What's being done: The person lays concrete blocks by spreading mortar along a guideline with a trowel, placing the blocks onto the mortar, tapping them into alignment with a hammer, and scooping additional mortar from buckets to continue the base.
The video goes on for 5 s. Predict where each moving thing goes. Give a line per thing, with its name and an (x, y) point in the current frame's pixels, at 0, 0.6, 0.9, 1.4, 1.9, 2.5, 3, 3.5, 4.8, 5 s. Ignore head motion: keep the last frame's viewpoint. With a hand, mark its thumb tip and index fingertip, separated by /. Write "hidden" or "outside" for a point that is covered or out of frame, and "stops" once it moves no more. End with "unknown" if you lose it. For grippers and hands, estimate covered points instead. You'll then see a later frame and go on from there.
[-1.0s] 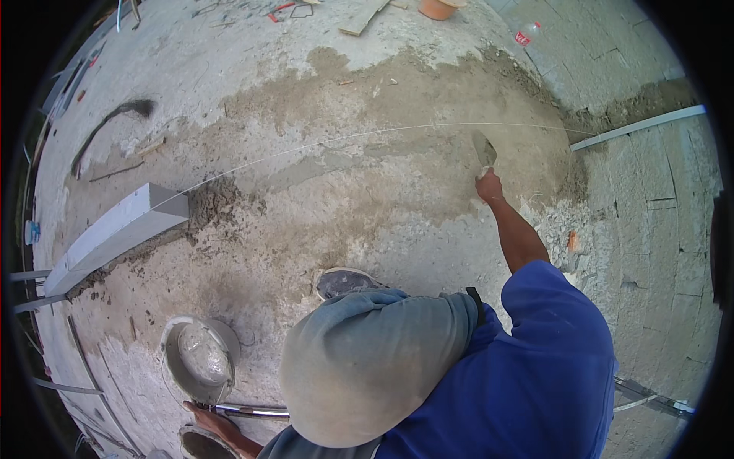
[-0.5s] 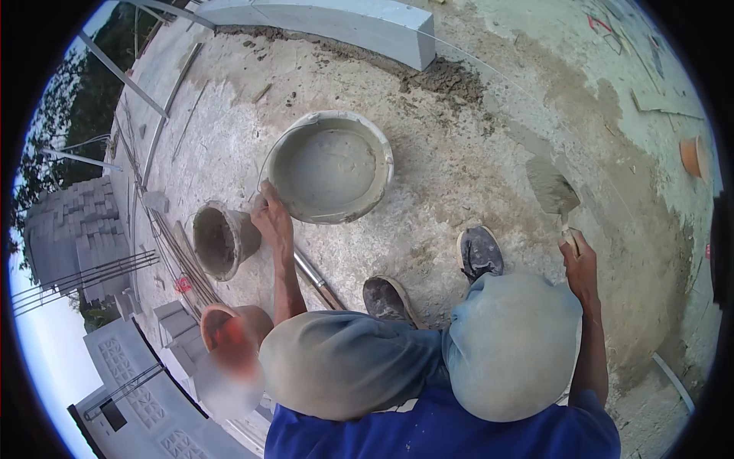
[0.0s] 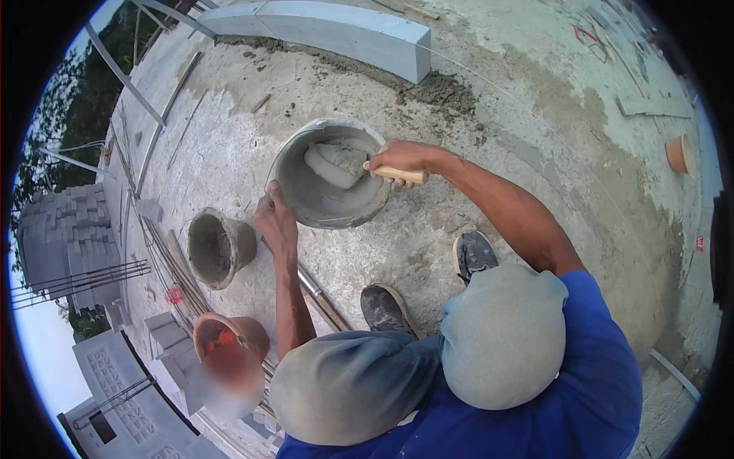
steel trowel with wooden handle: (360, 165) (591, 232) (623, 307) (457, 134) (609, 267) (630, 291) (609, 258) (526, 192) (456, 171) (456, 145)
white mortar bucket with wire handle: (329, 173) (300, 185) stops
dark mortar bucket: (219, 247) (219, 247) (219, 247) (219, 247) (219, 247) (219, 247) (219, 247) (219, 247) (270, 308) (325, 292)
left hand: (274, 182)/(279, 201) (239, 209)/(251, 214) (239, 213)/(247, 217) (236, 213)/(242, 220) (238, 215)/(241, 213) (240, 220)/(235, 215) (255, 200)/(269, 205) (238, 190)/(247, 202) (227, 291)/(227, 310) (280, 263)/(274, 284)
right hand: (366, 167)/(380, 179) (594, 261)/(601, 252) (618, 314)/(615, 318) (451, 145)/(447, 151) (605, 282)/(605, 288) (614, 303)/(617, 309) (593, 274)/(601, 275) (529, 224)/(532, 226) (498, 210)/(497, 196) (512, 190)/(502, 169)

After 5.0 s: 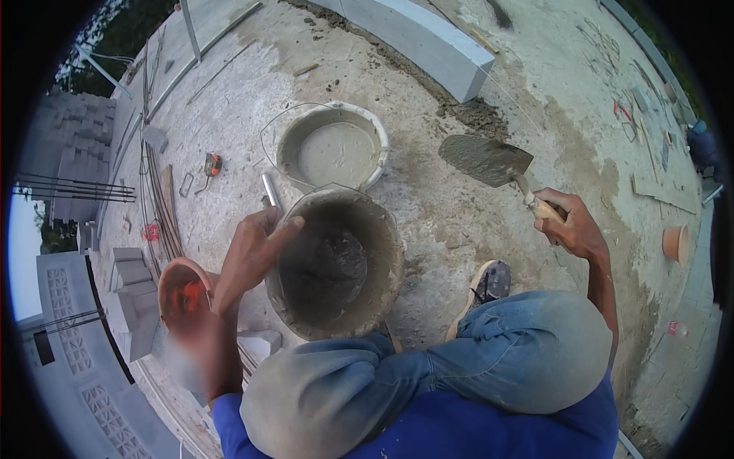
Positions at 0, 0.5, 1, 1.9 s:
steel trowel with wooden handle: (500, 170) (488, 195) (457, 220) (522, 206)
dark mortar bucket: (335, 264) (466, 201) (441, 193) (453, 188)
left hand: (298, 219)/(281, 240) (477, 169)/(451, 170) (427, 151)/(407, 163) (442, 147)/(418, 158)
right hand: (538, 225)/(531, 205) (495, 221)/(500, 212) (475, 238)/(464, 244) (532, 243)/(541, 223)

